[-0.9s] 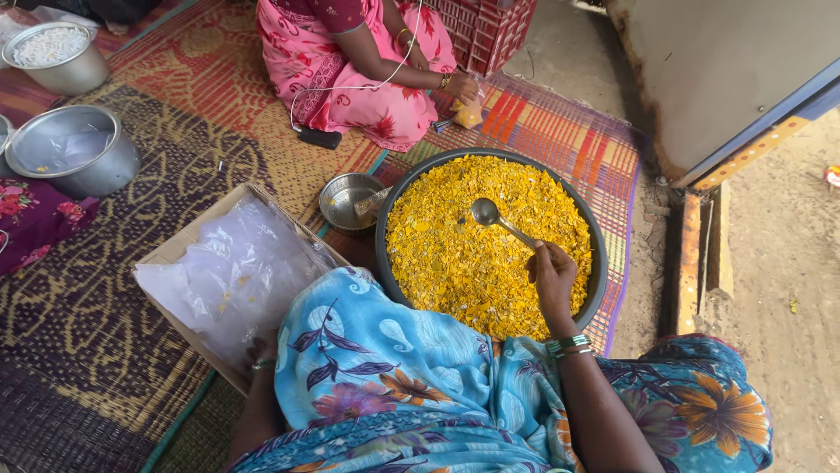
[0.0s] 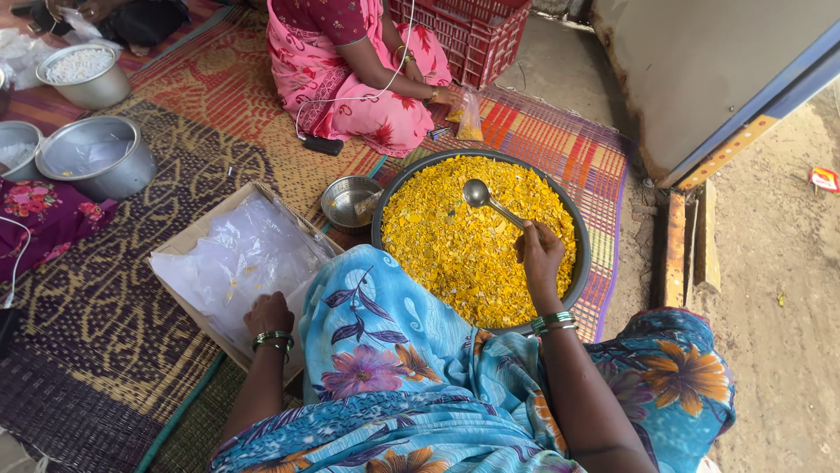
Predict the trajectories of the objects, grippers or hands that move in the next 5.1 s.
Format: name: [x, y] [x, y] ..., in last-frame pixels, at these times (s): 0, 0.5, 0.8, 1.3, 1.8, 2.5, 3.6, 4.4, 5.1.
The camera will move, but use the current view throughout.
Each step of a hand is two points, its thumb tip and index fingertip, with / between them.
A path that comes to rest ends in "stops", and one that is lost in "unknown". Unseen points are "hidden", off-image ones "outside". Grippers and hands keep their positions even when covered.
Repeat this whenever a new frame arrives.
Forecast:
steel ladle spoon: [499, 209] [511, 203] [518, 202] [531, 203] [492, 204] [486, 251] [507, 245] [522, 218] [506, 223]
small clear plastic bag: hidden hidden [335, 135] [420, 155] [428, 159] [416, 160] [452, 199] [443, 200] [434, 216]
left hand: [282, 307]/[280, 302] [280, 218]/[265, 218] [330, 147]/[327, 134] [406, 158]/[405, 151] [412, 153]/[411, 152] [401, 161]/[399, 157] [450, 208]/[442, 197] [445, 207]/[446, 201] [457, 237]/[453, 207]
right hand: [527, 222]/[519, 228] [542, 218]/[533, 222] [547, 218]/[536, 221] [558, 220]/[547, 223] [505, 229]/[503, 221] [508, 270]/[494, 256] [534, 255]/[530, 261] [558, 227]/[558, 238] [534, 229]/[532, 240]

